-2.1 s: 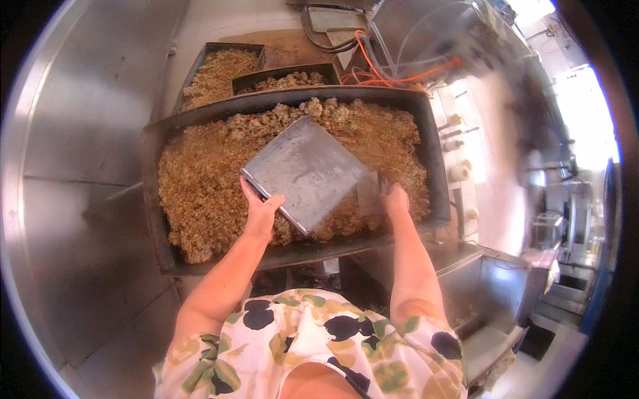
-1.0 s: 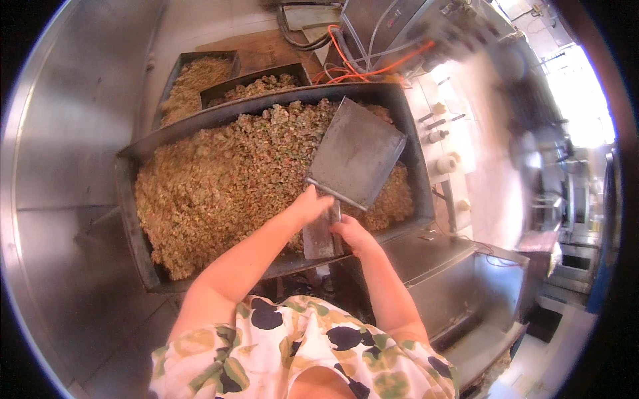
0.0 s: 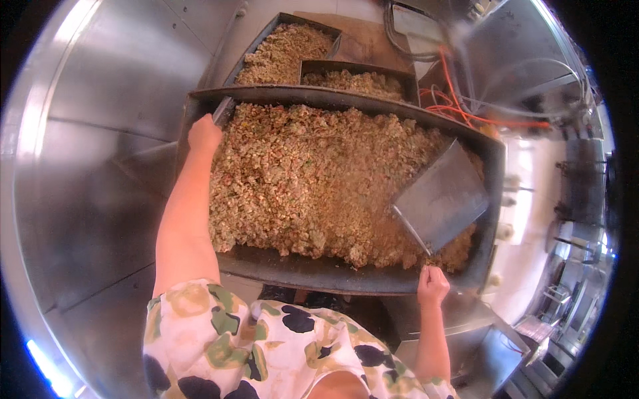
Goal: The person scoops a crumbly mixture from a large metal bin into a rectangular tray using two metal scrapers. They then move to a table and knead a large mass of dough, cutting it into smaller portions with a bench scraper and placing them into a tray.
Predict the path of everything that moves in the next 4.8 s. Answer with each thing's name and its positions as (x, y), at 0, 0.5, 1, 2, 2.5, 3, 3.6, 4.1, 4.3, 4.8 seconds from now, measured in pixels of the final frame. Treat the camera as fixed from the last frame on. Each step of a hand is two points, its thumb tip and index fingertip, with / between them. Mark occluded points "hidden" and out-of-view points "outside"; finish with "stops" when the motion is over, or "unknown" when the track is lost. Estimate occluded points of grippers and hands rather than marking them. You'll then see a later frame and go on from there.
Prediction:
small metal bench scraper: (223, 112) (225, 137) (328, 173) (199, 195) (341, 168) (198, 147) (260, 163) (253, 123) (217, 128) (237, 131)
left hand: (219, 127)/(210, 123) (229, 158)/(224, 154) (332, 180)/(334, 186) (213, 207)/(211, 205) (329, 184)/(329, 181) (201, 163)/(196, 165) (265, 178)/(264, 178) (261, 141)/(253, 140) (225, 137)/(220, 139) (246, 150)/(243, 149)

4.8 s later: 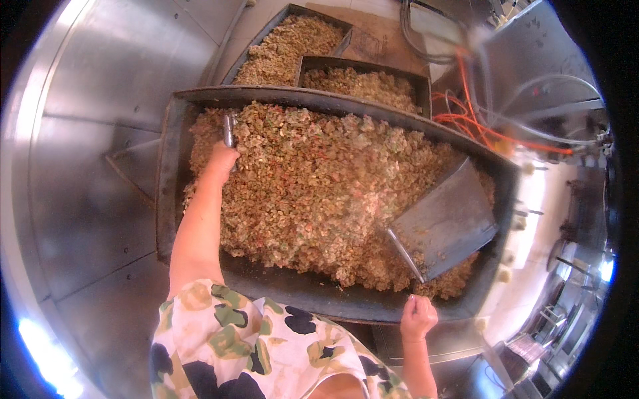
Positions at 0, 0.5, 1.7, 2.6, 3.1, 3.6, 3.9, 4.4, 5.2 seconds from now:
rectangular metal scoop tray: (444, 219) (444, 219) (444, 219) (444, 219) (444, 219) (444, 219) (431, 212) (442, 256) (234, 194)
small metal bench scraper: (229, 132) (348, 154) (241, 216) (304, 194) (378, 262) (440, 276) (443, 275) (457, 312) (444, 220)
left hand: (238, 153)/(234, 151) (331, 173)/(328, 162) (254, 233)/(256, 224) (288, 217)/(289, 201) (353, 262)/(356, 257) (390, 245)/(380, 232) (395, 229)/(388, 227) (389, 232)/(375, 219) (194, 184)/(196, 181)
right hand: (414, 296)/(413, 303) (415, 293)/(415, 296) (411, 294)/(412, 299) (402, 292)/(416, 278) (420, 271)/(428, 249) (439, 289)/(445, 287) (438, 283)/(445, 283) (470, 316)/(471, 308) (450, 223)/(453, 216)

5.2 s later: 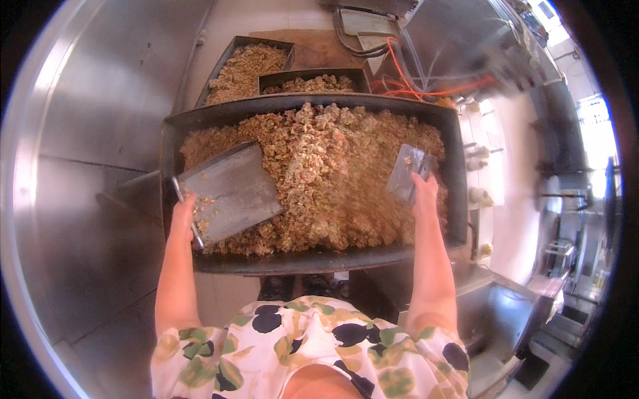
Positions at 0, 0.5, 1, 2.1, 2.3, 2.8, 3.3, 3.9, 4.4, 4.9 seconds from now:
rectangular metal scoop tray: (230, 193) (241, 184) (246, 179) (248, 194) (253, 194) (253, 195) (252, 195) (252, 192) (252, 178) (241, 187)
small metal bench scraper: (409, 172) (395, 149) (393, 154) (389, 211) (391, 210) (352, 175) (299, 132) (286, 161) (322, 195) (348, 201)
left hand: (193, 197)/(193, 197) (210, 204)/(209, 193) (220, 196)/(222, 185) (225, 208)/(214, 193) (229, 209)/(221, 192) (227, 208)/(219, 195) (224, 213)/(220, 199) (227, 197)/(226, 195) (228, 182)/(233, 181) (218, 191)/(223, 187)
right hand: (414, 172)/(416, 167) (390, 152)/(394, 148) (379, 163)/(380, 161) (379, 210)/(381, 204) (376, 210)/(376, 205) (331, 185)/(329, 171) (299, 144)/(301, 139) (291, 175)/(297, 169) (326, 195)/(331, 190) (348, 202)/(364, 200)

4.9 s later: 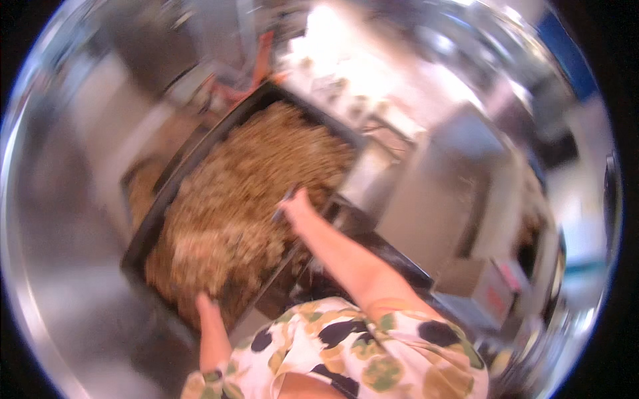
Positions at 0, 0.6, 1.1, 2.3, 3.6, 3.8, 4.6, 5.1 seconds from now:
rectangular metal scoop tray: (212, 267) (206, 267) (205, 271) (474, 187) (270, 183) (229, 227) (233, 221) (233, 221)
small metal bench scraper: (285, 204) (310, 204) stops
left hand: (205, 286)/(207, 280) (191, 296)/(194, 297) (198, 311)/(193, 305) (472, 209)/(469, 188) (260, 217)/(255, 213) (223, 250)/(216, 250) (468, 211)/(475, 203) (465, 184)/(463, 173)
right hand: (279, 205)/(289, 193) (220, 226)/(227, 228) (210, 215)/(214, 215) (540, 198)/(520, 191) (543, 253)/(543, 246) (538, 253)/(539, 246) (532, 259)/(533, 255) (533, 259)/(534, 256)

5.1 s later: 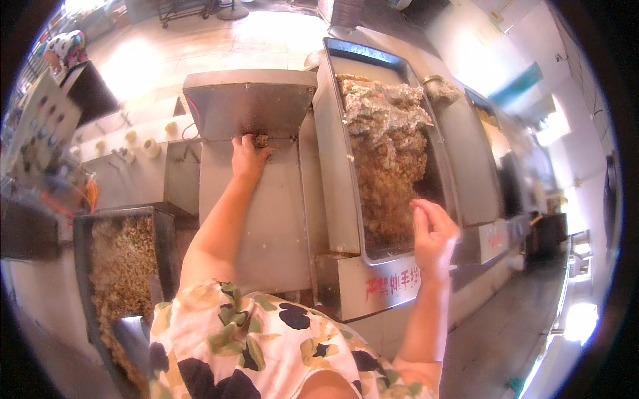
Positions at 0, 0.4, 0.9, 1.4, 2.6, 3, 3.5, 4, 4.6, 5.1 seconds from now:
rectangular metal scoop tray: (135, 341) (135, 341) (135, 341) (135, 341) (148, 348) outside outside outside outside (182, 392)
small metal bench scraper: (156, 289) (156, 289) (156, 289) (156, 289) (156, 289) (162, 298) (147, 297) (98, 254) (123, 222) (133, 239)
small clump of crumbly mixture: (261, 141) (270, 128) (294, 99) hidden hidden hidden hidden hidden hidden hidden
left hand: (265, 147)/(252, 137) (285, 144)/(276, 137) (300, 103)/(292, 87) (406, 188)/(412, 178) (167, 374)/(170, 374) outside outside outside outside outside
right hand: (420, 209)/(418, 202) (416, 207)/(415, 199) (418, 209)/(417, 204) (423, 217)/(423, 209) (147, 348)/(142, 330) (147, 291)/(151, 289) (144, 302)/(149, 292) (98, 261)/(92, 246) (122, 230)/(119, 219) (144, 295)/(147, 288)

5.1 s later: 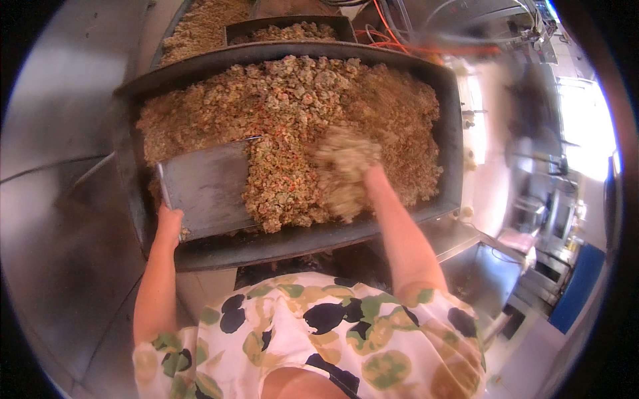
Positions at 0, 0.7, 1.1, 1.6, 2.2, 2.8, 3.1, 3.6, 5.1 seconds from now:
rectangular metal scoop tray: (208, 191) (209, 194) (206, 197) (210, 199) (208, 192) (211, 201) (209, 203) (208, 205) (273, 233)
small metal bench scraper: (421, 170) (395, 181) (343, 182) (257, 186) (394, 115) (280, 153) (229, 175) (259, 191) (365, 192)
left hand: (180, 212)/(178, 195) (183, 210)/(181, 192) (183, 212)/(182, 193) (180, 211)/(180, 200) (180, 214)/(178, 198) (182, 209)/(183, 201) (183, 212)/(182, 199) (182, 206)/(181, 198) (183, 197)/(192, 189)
right hand: (364, 166)/(362, 164) (402, 206)/(402, 200) (354, 190)/(352, 187) (251, 188)/(262, 171) (390, 115)/(395, 117) (282, 171)/(282, 152) (249, 187)/(254, 173) (259, 198)/(273, 182) (355, 192)/(343, 176)

